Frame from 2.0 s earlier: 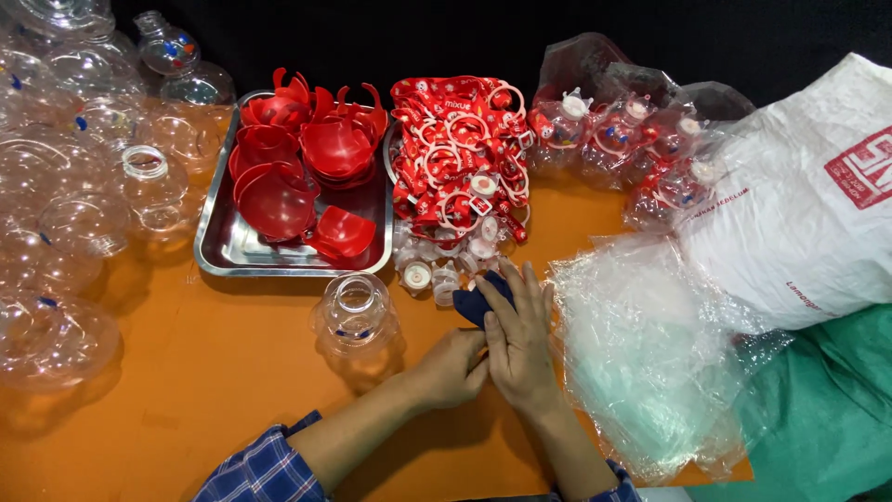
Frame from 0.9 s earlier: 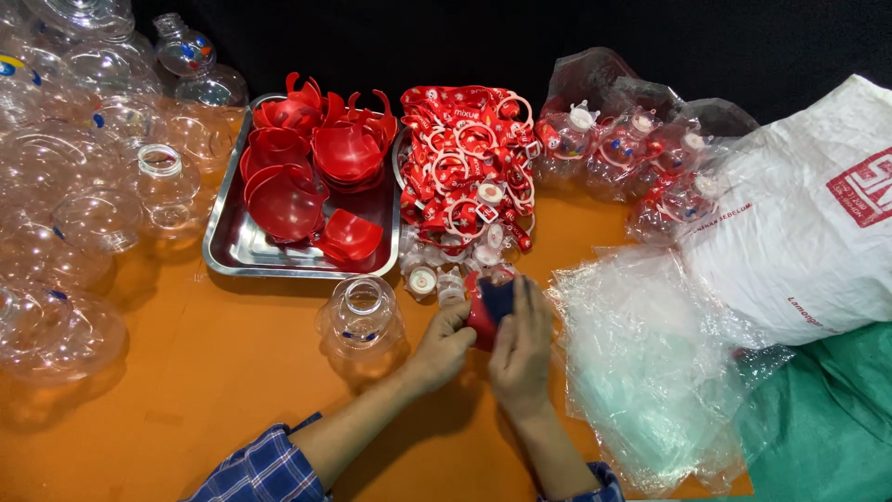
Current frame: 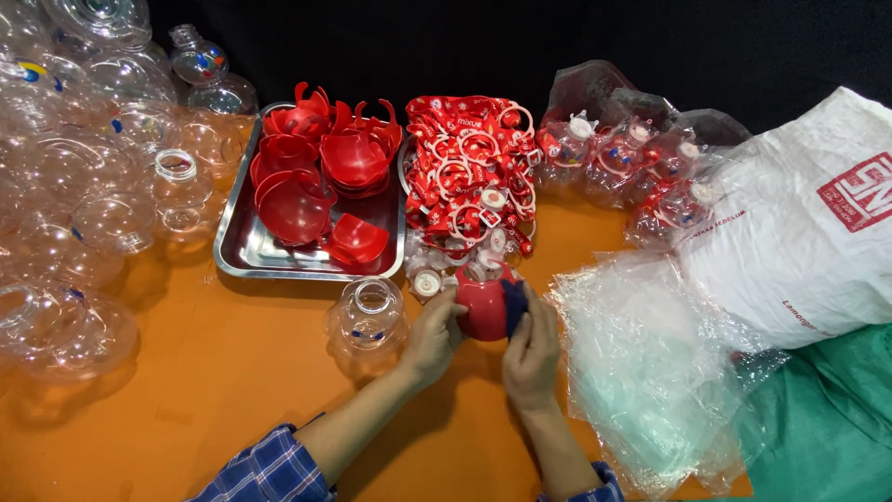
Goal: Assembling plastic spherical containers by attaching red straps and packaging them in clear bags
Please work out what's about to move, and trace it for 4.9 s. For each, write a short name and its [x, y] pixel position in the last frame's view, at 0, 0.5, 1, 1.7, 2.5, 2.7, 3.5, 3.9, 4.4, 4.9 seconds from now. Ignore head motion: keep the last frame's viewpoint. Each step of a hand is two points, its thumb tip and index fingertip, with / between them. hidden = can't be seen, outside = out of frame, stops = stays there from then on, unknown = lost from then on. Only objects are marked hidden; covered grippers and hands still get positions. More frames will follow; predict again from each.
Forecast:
dark blue cloth: [514, 305] [495, 340] [512, 358] stops
red plastic cape shell: [485, 305] [477, 289] [499, 321] [472, 355] [438, 362] [436, 364] [435, 351] [425, 343] [400, 314] [395, 311]
clear snowman-shaped bottle: [369, 322] [369, 322] [369, 322] [372, 323] [391, 327] [393, 329] [407, 340] [414, 332] [402, 311] [396, 309]
left hand: [464, 311]/[458, 310] [467, 313]/[473, 318] [488, 346]/[502, 340] [411, 329]/[342, 293] [418, 358]/[367, 286] [424, 356]/[373, 286] [434, 353]/[399, 301] [420, 363]/[399, 296] [424, 348]/[381, 293] [427, 358]/[380, 305]
right hand: [527, 316]/[526, 286] [505, 341]/[511, 317] [531, 321]/[509, 311] [482, 305]/[475, 323] [451, 316]/[450, 335] [443, 319]/[442, 339] [463, 316]/[448, 301] [421, 373]/[443, 283] [434, 341]/[436, 292] [406, 395]/[434, 295]

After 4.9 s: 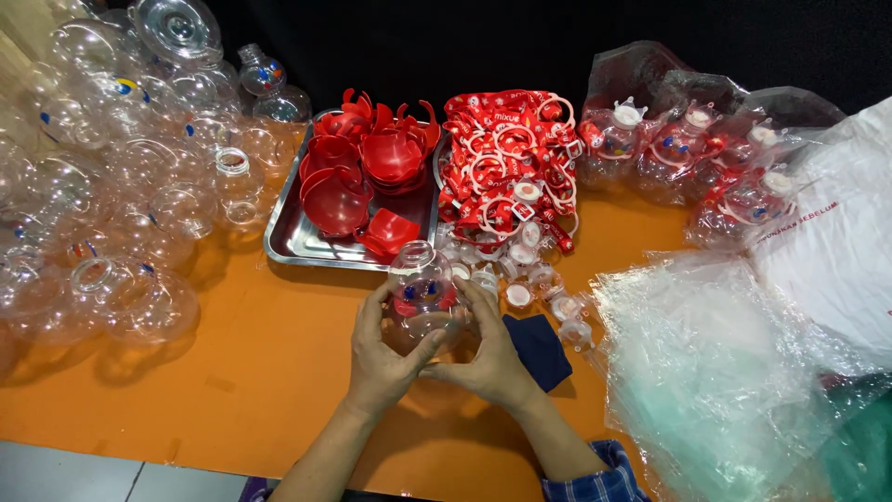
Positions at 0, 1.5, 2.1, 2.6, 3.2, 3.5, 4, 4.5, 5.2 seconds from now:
red plastic cape shell: [424, 298] [413, 316] [390, 303] stops
clear snowman-shaped bottle: [422, 294] [414, 319] [390, 310] stops
clear crown cap with white top: [527, 192] [527, 192] [527, 192] [527, 192] [527, 192] [527, 192] [528, 196] [511, 287] [510, 286]
left hand: [443, 338]/[400, 284] [444, 339]/[402, 285] [420, 336]/[349, 272] [487, 362]/[494, 332] [501, 291]/[510, 264] [507, 303]/[512, 281] [506, 296]/[505, 265] [499, 302]/[504, 258] [500, 299]/[501, 257]
right hand: [421, 374]/[455, 278] [430, 379]/[437, 292] [426, 366]/[430, 314] [482, 326]/[468, 301] [521, 263]/[522, 251] [534, 210]/[536, 186] [530, 207]/[533, 207] [512, 271]/[517, 264] [533, 171]/[528, 176]

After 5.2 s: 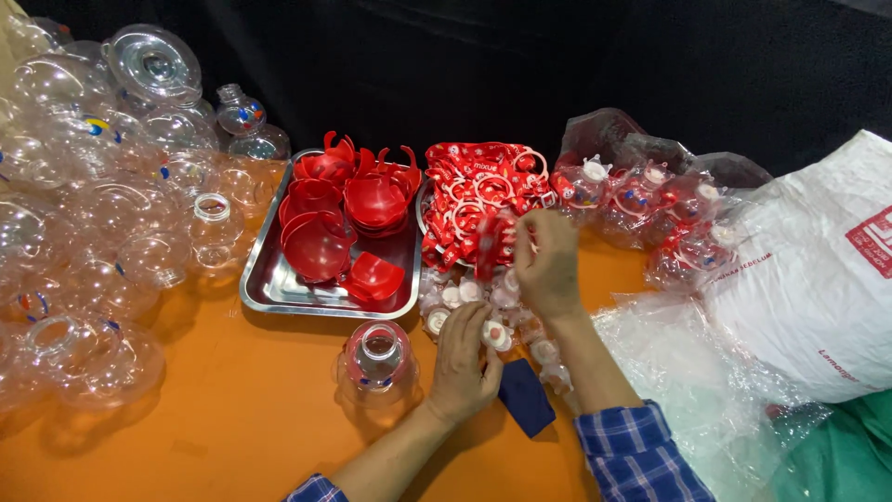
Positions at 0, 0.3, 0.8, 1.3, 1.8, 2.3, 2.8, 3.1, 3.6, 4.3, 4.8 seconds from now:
red lanyard with pink ring: [495, 244] [592, 209] [519, 406] [505, 400] [480, 404] [511, 415] [536, 369] [543, 370] [532, 395] [497, 407] [501, 453]
left hand: [489, 348]/[490, 308] [493, 350]/[496, 312] [537, 393]/[507, 321] [504, 404]/[487, 344] [462, 382]/[476, 374] [453, 428]/[473, 433] [459, 403]/[476, 390] [469, 400]/[483, 369] [501, 364]/[509, 358] [297, 429]/[330, 384] outside/[423, 490]
right hand: [521, 228]/[516, 231] [654, 205]/[640, 211] [539, 353]/[534, 338] [533, 349]/[525, 339] [501, 401]/[484, 391] [575, 351]/[557, 364] [639, 306]/[613, 329] [653, 308]/[616, 320] [575, 360]/[533, 345] [685, 347]/[652, 345] [648, 381]/[633, 402]

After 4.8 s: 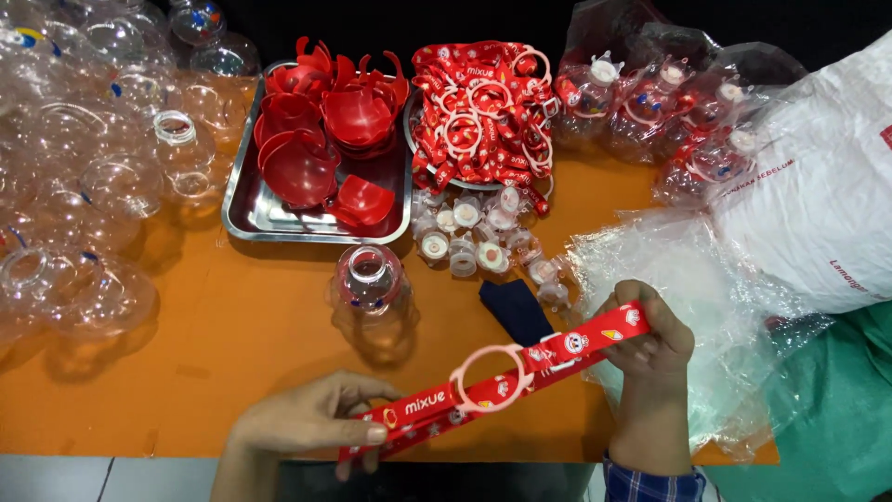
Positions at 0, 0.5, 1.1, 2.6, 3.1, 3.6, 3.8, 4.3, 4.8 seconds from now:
red lanyard with pink ring: [495, 379] [493, 371] [456, 360] [386, 360] [386, 361] [380, 360] [379, 356] [381, 359] [395, 365]
left hand: [386, 438]/[419, 415] [442, 418]/[452, 360] [384, 350]/[379, 377] [351, 280]/[356, 286] [339, 290]/[344, 294] [349, 298]/[355, 294] [348, 299]/[352, 298] [354, 302]/[356, 299] [351, 295]/[355, 297]
right hand: [651, 303]/[634, 325] [591, 328]/[584, 350] [557, 315]/[561, 326] [382, 277]/[393, 288] [388, 276]/[393, 285] [393, 293]/[398, 303] [388, 293]/[392, 297] [390, 291]/[390, 294] [397, 282]/[401, 296]

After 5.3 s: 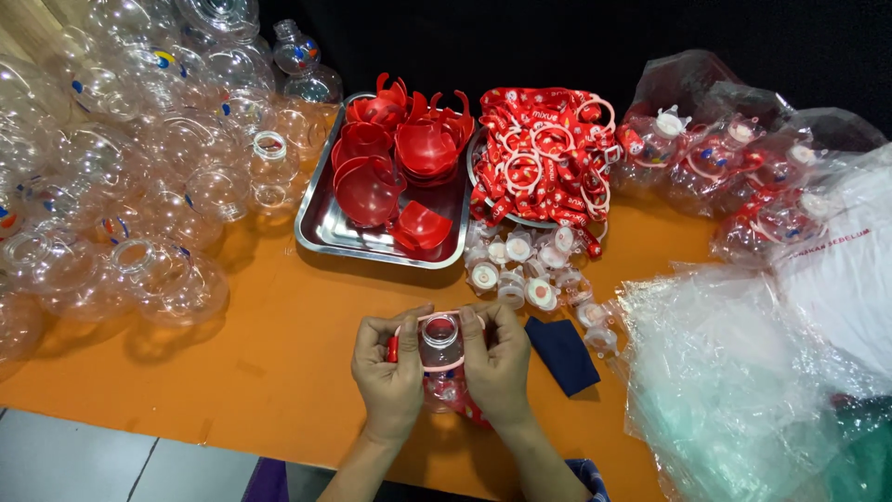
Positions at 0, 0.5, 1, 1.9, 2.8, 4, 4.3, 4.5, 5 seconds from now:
red plastic cape shell: [410, 291] [410, 291] [410, 291] [410, 291] [410, 291] [410, 291] [410, 291] [458, 350] [463, 346]
red lanyard with pink ring: [452, 388] [449, 384] [458, 389] [454, 393] [447, 393] [449, 400] [443, 402] [436, 403] [431, 411]
left hand: [412, 321]/[409, 331] [420, 319]/[415, 329] [408, 307]/[402, 331] [402, 313]/[400, 327] [402, 328]/[396, 338] [416, 372]/[404, 339] [416, 377]/[419, 342] [401, 368]/[404, 354] [420, 338]/[415, 354]
right hand: [465, 311]/[468, 331] [466, 313]/[469, 325] [471, 304]/[480, 324] [466, 311]/[466, 329] [474, 335]/[484, 351] [478, 327]/[475, 339] [445, 409]/[463, 303] [426, 393]/[446, 313] [430, 383]/[451, 317]

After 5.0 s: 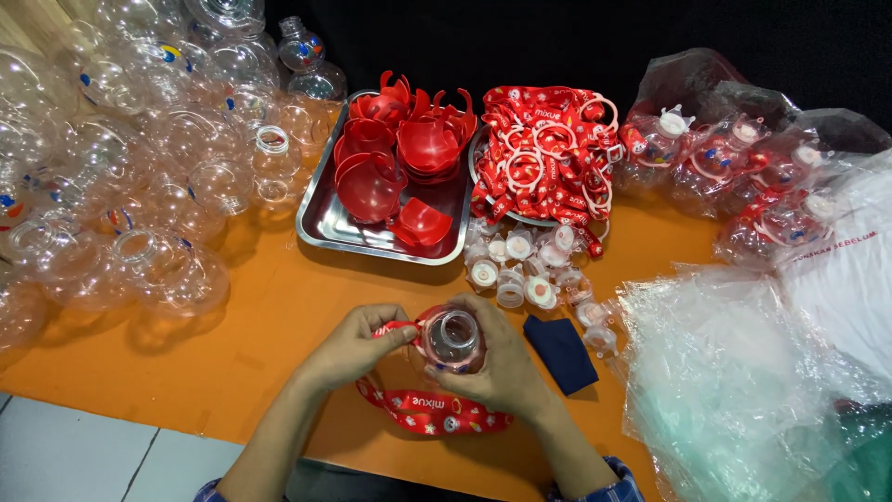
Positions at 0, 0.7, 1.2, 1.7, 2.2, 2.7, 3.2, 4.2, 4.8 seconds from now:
red plastic cape shell: [450, 323] [452, 329] [456, 319] [461, 320] [452, 288] [454, 288] [449, 287] hidden hidden
clear snowman-shaped bottle: [453, 342] [453, 345] [458, 333] [463, 330] [453, 296] [455, 294] [449, 292] [433, 296] [429, 296]
red lanyard with pink ring: [426, 402] [453, 412] [460, 403] [465, 403] [460, 396] [461, 392] [454, 389] [443, 389] [439, 389]
clear crown cap with white top: [539, 291] [539, 291] [539, 291] [539, 291] [539, 291] [539, 288] [535, 289] [458, 274] [457, 279]
left hand: [417, 329]/[412, 345] [460, 393]/[452, 301] [475, 368]/[453, 304] [474, 372]/[461, 300] [461, 339]/[449, 263] [471, 333]/[458, 254] [466, 332]/[454, 263] stops
right hand: [425, 372]/[448, 308] [480, 373]/[480, 313] [507, 351]/[511, 354] [487, 356]/[497, 311] [518, 307]/[527, 276] [531, 288]/[549, 261] [529, 307]/[534, 274] [457, 296]/[444, 256] [452, 299]/[451, 257]

